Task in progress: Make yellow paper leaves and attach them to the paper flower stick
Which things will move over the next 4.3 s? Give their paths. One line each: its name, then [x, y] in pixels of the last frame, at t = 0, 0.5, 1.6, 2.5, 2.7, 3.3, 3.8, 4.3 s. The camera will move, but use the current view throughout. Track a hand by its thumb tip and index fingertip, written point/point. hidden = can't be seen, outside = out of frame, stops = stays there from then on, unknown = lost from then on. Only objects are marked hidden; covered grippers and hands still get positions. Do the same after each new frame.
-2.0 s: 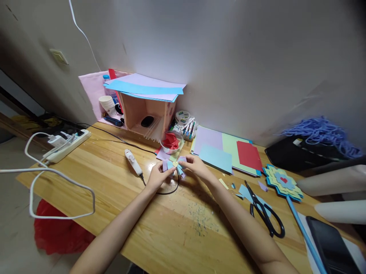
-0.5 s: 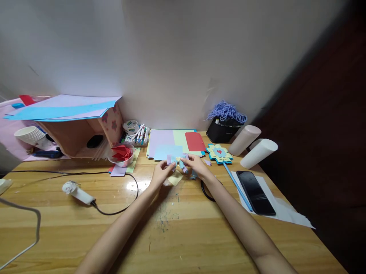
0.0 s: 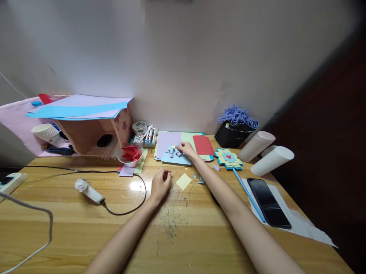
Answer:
small pastel paper flower: [174, 151] [169, 145] stops
small stack of paper squares with light blue top: [173, 158] [173, 158] [169, 150] [169, 151] [169, 149] [168, 146] stops
right hand: [175, 147]/[179, 149] [172, 138]/[173, 141] [178, 156]/[176, 157] [182, 155]/[174, 153] [183, 154]/[173, 152] [179, 150]/[177, 152] [177, 152]/[178, 154] [178, 153]/[174, 152]

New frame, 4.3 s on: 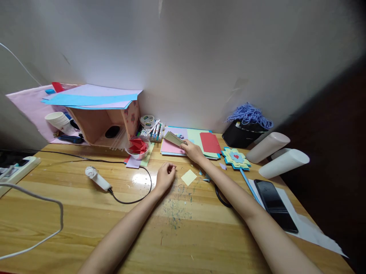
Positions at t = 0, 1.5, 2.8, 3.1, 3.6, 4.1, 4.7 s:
small stack of paper squares with light blue top: [174, 140] [185, 144] [185, 144] [185, 144] [185, 144] [185, 144] hidden
left hand: [174, 168]/[176, 168] [173, 167]/[176, 169] [179, 154]/[180, 149] [185, 152]/[184, 149] [182, 140]/[182, 140] [183, 149]/[185, 145] [178, 141]/[184, 138]

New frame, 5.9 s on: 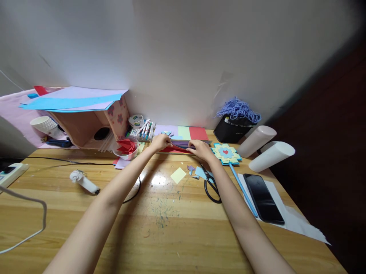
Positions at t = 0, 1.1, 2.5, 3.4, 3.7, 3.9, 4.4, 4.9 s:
right hand: [188, 148]/[189, 148] [193, 145]/[192, 145] [194, 145]/[195, 144] [196, 142]/[195, 144] stops

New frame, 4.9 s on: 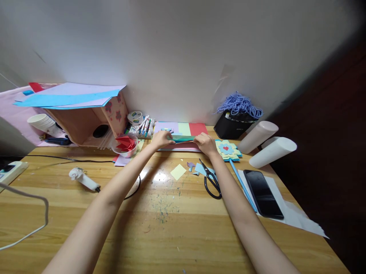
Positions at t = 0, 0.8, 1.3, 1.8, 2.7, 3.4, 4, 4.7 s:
left hand: [175, 142]/[172, 139] [174, 139]/[173, 139] [172, 134]/[171, 134] [172, 134]/[171, 135] [170, 137]/[169, 140] [169, 138]/[169, 141] [170, 139]/[169, 141] [172, 141]/[170, 143]
right hand: [196, 139]/[195, 143] [196, 139]/[195, 142] [193, 142]/[193, 141] [193, 146]/[193, 148] [190, 145]/[190, 147] [191, 146]/[191, 146] [191, 143]/[190, 146] [191, 139]/[192, 143]

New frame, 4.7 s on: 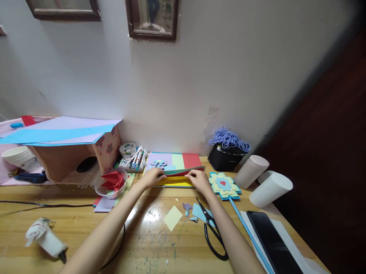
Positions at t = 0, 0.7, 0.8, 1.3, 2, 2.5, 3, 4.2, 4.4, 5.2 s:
stack of large colored paper sheets: [176, 165] [177, 164] [177, 163] [177, 161] [178, 159] [178, 156] [177, 160] [185, 169] stops
large yellow paper sheet: [176, 181] [173, 179] [175, 178] [182, 218] [175, 255] [175, 255] [175, 255] [164, 234] [153, 195] [156, 222]
second yellow paper sheet: hidden hidden hidden [185, 177] [177, 186] [179, 181] [186, 177] hidden hidden hidden
black scissors: [212, 230] [212, 230] [212, 230] hidden hidden hidden hidden [217, 228] [225, 225] [227, 232]
small purple paper scrap: [187, 207] [187, 207] [187, 207] [187, 207] [187, 207] [187, 207] [187, 207] [187, 207] [187, 207] [199, 212]
left hand: [166, 176]/[164, 178] [165, 175]/[169, 173] [165, 174]/[170, 172] [165, 174]/[171, 171] [165, 168]/[169, 163] [164, 164]/[168, 160] [165, 170]/[169, 167] [147, 269]/[162, 254] [126, 243]/[133, 228] [130, 264]/[143, 241]
right hand: [187, 174]/[188, 178] [186, 178]/[183, 179] [187, 177]/[182, 178] [216, 266]/[198, 258] [182, 200]/[180, 187] [173, 194]/[167, 187] [169, 181]/[163, 178] [223, 236]/[222, 228] [230, 236]/[229, 227] [202, 207]/[199, 207]

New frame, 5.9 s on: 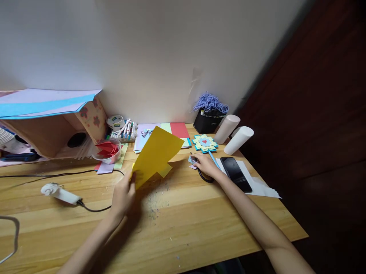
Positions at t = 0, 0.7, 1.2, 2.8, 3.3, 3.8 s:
large yellow paper sheet: [153, 156] [138, 147] [143, 148] [162, 184] stops
light blue paper scrap: [192, 161] [165, 169] [166, 171] [108, 156] [110, 152] [110, 152]
small purple paper scrap: [193, 167] [166, 173] [166, 172] hidden hidden hidden
left hand: [135, 178]/[139, 173] [121, 170]/[125, 164] [124, 172]/[128, 168] [133, 200]/[145, 192] unknown
right hand: [195, 163]/[191, 157] [167, 171]/[162, 169] [167, 169]/[163, 170] [110, 154]/[104, 156] [132, 146]/[127, 148] [197, 167]/[197, 164]

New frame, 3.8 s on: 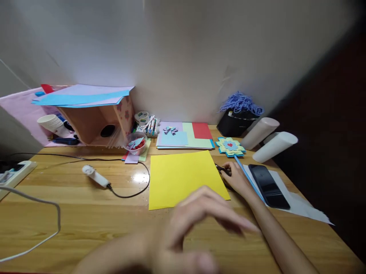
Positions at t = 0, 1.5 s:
black scissors: [224, 171] [232, 170]
right hand: [222, 168]/[222, 165] [229, 179]/[223, 179]

